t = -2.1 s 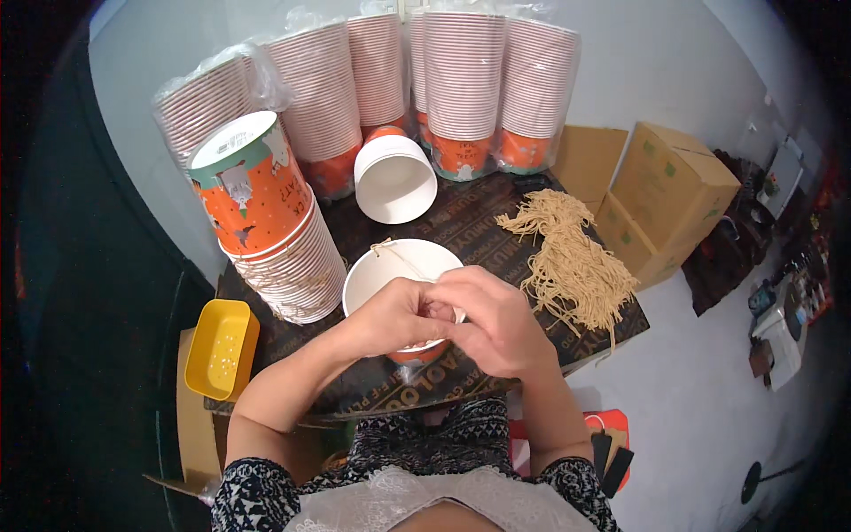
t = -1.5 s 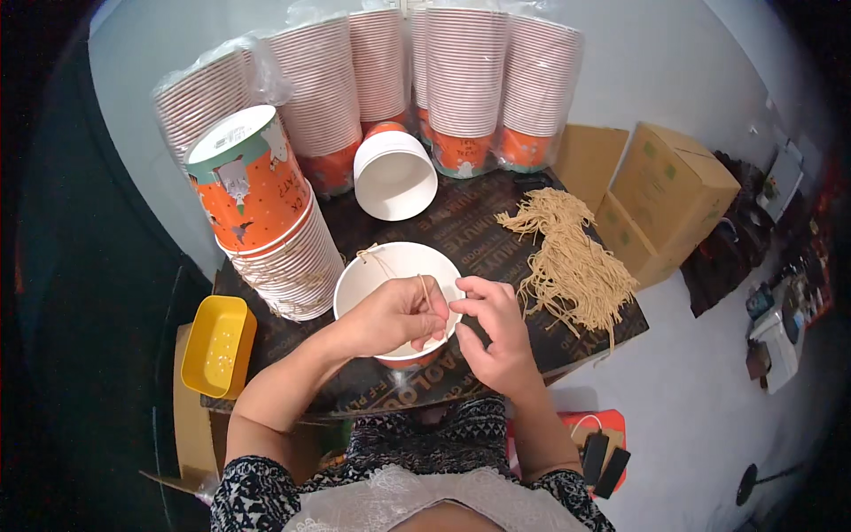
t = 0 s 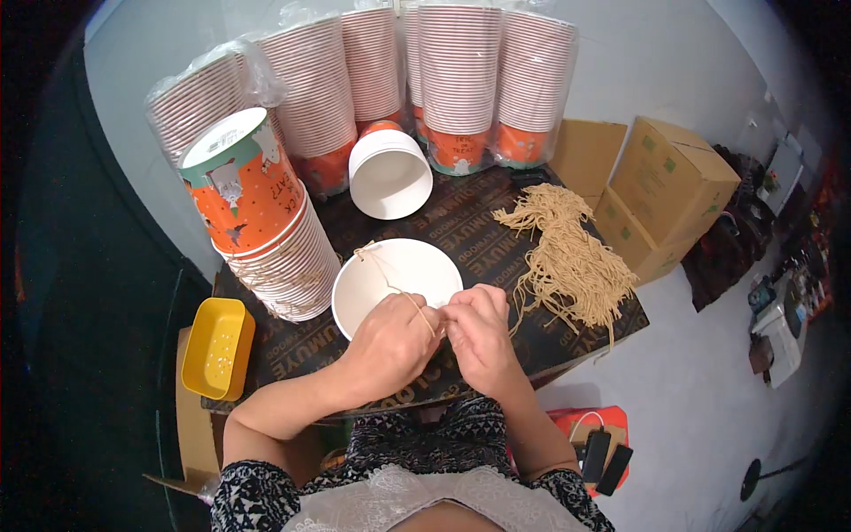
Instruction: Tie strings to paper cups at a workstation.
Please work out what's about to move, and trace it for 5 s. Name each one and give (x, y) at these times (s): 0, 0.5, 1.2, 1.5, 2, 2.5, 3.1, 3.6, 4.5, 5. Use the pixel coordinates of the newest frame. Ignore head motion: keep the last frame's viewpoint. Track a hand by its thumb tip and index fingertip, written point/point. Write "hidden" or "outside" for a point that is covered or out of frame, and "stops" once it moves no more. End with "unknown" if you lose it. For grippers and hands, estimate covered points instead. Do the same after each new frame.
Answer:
orange Halloween paper cup: (396, 295) (396, 296) (393, 299) (396, 303) (400, 303) (401, 302) (401, 298) (419, 304) (185, 295) (197, 127)
piece of tan string: (403, 295) (406, 293) (393, 275) (412, 301) (417, 305) (420, 303) (420, 299) (466, 298) hidden hidden
left hand: (437, 331)/(434, 323) (424, 319)/(417, 320) (423, 338)/(426, 329) (407, 345)/(405, 341) (417, 377)/(423, 368) (429, 357)/(431, 349) (421, 361)/(423, 356) (391, 360)/(390, 357) (120, 283)/(116, 286) (268, 115)/(259, 110)
right hand: (452, 324)/(447, 316) (455, 348)/(458, 345) (437, 342)/(440, 333) (441, 347)/(444, 345) (439, 350)/(444, 350) (433, 359)/(437, 356) (434, 355)/(440, 350) (471, 346)/(477, 351) (484, 353)/(478, 352) (477, 354)/(469, 354)

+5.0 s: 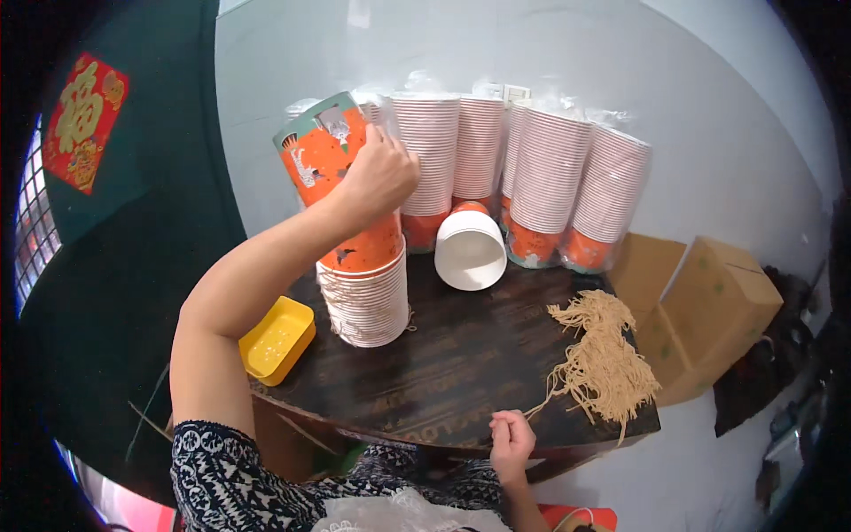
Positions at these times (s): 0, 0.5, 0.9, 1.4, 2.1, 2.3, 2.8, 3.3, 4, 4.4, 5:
orange Halloween paper cup: (328, 153) (337, 173) (329, 181) (358, 210) stops
orange Halloween paper cup: (471, 258) (476, 256) (475, 251) (477, 254) (475, 257) (474, 263) (497, 322) (481, 370) (477, 358) (474, 356) (466, 357)
left hand: (394, 170)/(388, 163) (455, 265)/(450, 255) (384, 149)/(361, 113) (466, 261)/(464, 253) (469, 236)/(469, 233) (465, 242)/(466, 236) (457, 293)/(461, 289) (445, 334)/(452, 341) (449, 294)/(454, 314) (465, 347)/(458, 318) (459, 404)/(465, 337)
right hand: (502, 419)/(495, 417) (488, 422)/(486, 418) (483, 426)/(481, 422) (487, 426)/(484, 423) (484, 429)/(482, 425) (482, 429)/(480, 425) (504, 427)/(499, 423) (537, 407)/(534, 385) (520, 376)/(524, 376) (511, 377)/(505, 373) (489, 402)/(481, 390)

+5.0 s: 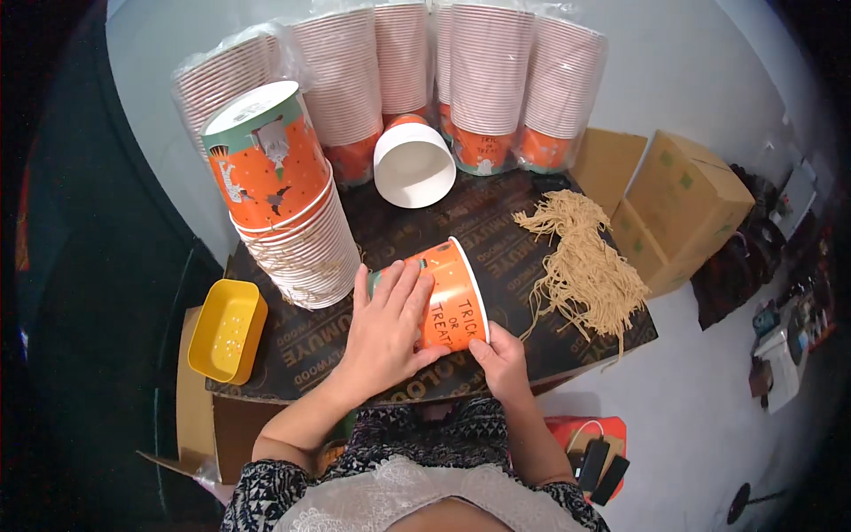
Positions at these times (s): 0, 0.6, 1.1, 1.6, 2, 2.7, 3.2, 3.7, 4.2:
orange Halloween paper cup: (433, 298) (435, 305) (421, 310) (409, 310) (406, 310) (426, 305) (418, 304) (422, 294) (434, 291)
left hand: (439, 352)/(427, 277) (434, 375)/(448, 336) (440, 344)/(440, 318) (442, 359)/(442, 341) (368, 318)/(354, 281) (422, 364)/(415, 315) (422, 347)/(419, 336) (425, 348)/(420, 339) (423, 352)/(414, 343)
right hand: (471, 342)/(460, 329) (479, 340)/(472, 334) (464, 361)/(457, 349) (454, 351)/(451, 340) (437, 376)/(437, 370) (473, 328)/(459, 321) (455, 341)/(448, 325) (433, 351)/(434, 339) (427, 356)/(434, 350)

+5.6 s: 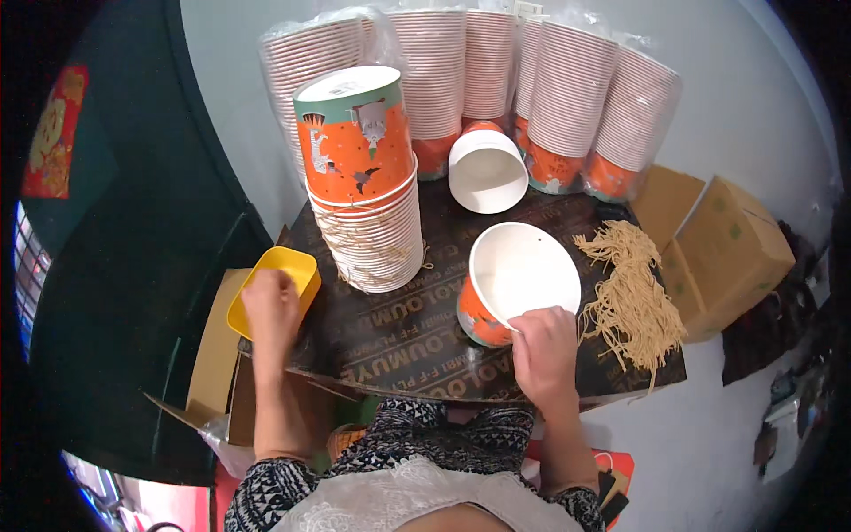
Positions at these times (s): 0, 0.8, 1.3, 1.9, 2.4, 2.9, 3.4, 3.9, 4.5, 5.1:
orange Halloween paper cup: (517, 285) (497, 279) (497, 279) (497, 279) (499, 278) (464, 273) (471, 278) stops
piece of tan string: hidden hidden hidden (549, 341) (557, 343) (534, 356) (520, 338) (516, 329) (512, 323) (508, 328)
left hand: (289, 284)/(287, 285) (259, 273)/(255, 269) (340, 293)/(336, 286) (387, 309)/(386, 298) (441, 289)/(464, 260) (461, 314)/(463, 307) (476, 326)/(476, 312) (466, 313)/(466, 302) (482, 306)/(499, 292) (494, 319)/(496, 318)
right hand: (518, 332)/(517, 324) (598, 334)/(599, 327) (575, 320)/(576, 319) (556, 343)/(559, 342) (577, 339)/(579, 336) (480, 399)/(487, 395) (522, 348)/(534, 330) (528, 335)/(534, 315) (523, 323)/(527, 305) (518, 325)/(525, 309)

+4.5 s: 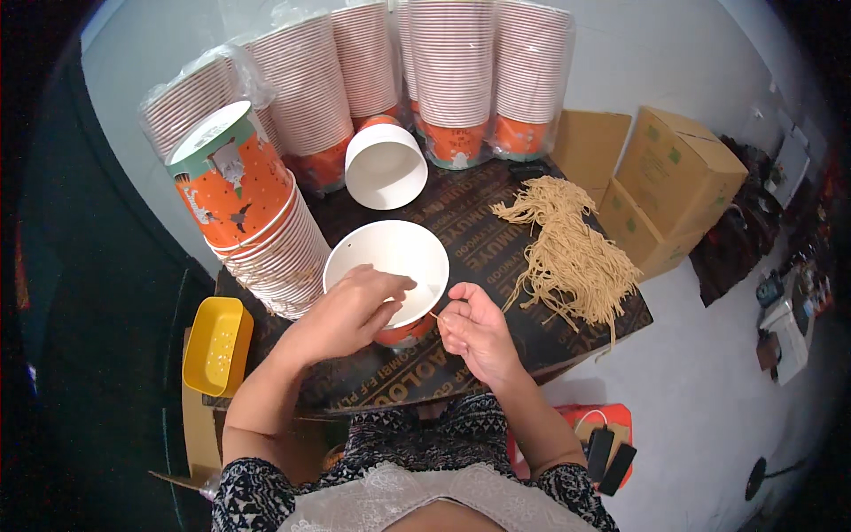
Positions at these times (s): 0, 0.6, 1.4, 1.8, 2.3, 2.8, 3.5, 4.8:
piece of tan string: (436, 317) (434, 322) (428, 321) (433, 318) (428, 321) (424, 314) (442, 308) (440, 290)
left hand: (394, 308)/(409, 290) (414, 318)/(419, 315) (421, 318)/(426, 317) (421, 309)/(431, 308) (420, 316)/(422, 315) (412, 306)/(406, 308) (435, 312)/(431, 316) (438, 299)/(430, 306)
right hand: (446, 314)/(448, 294) (443, 317)/(448, 298) (443, 315)/(444, 308) (449, 316)/(451, 312) (442, 314)/(445, 311) (436, 326)/(433, 324) (461, 323)/(453, 322) (439, 311)/(442, 306)

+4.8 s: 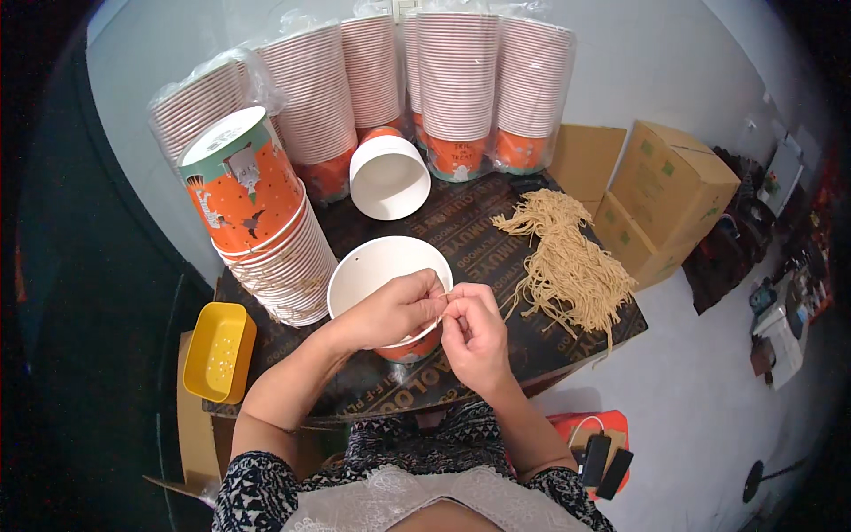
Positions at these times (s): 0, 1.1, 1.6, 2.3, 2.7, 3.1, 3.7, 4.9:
orange Halloween paper cup: (392, 295) (396, 295) (395, 289) (400, 289) (407, 293) stops
piece of tan string: (445, 298) (443, 312) (444, 311) (443, 316) (442, 329) (441, 324) (443, 323) (456, 337)
left hand: (444, 306)/(436, 313) (436, 319)/(430, 310) (437, 321)/(426, 312) (426, 306)/(420, 302) (422, 337)/(422, 330) (429, 333)/(427, 328) (435, 320)/(433, 315) (427, 330)/(425, 326)
right hand: (444, 319)/(448, 313) (449, 313)/(443, 295) (448, 316)/(443, 305) (449, 334)/(451, 333) (452, 319)/(454, 319) (446, 319)/(449, 321) (445, 327)/(444, 327) (480, 338)/(474, 328)

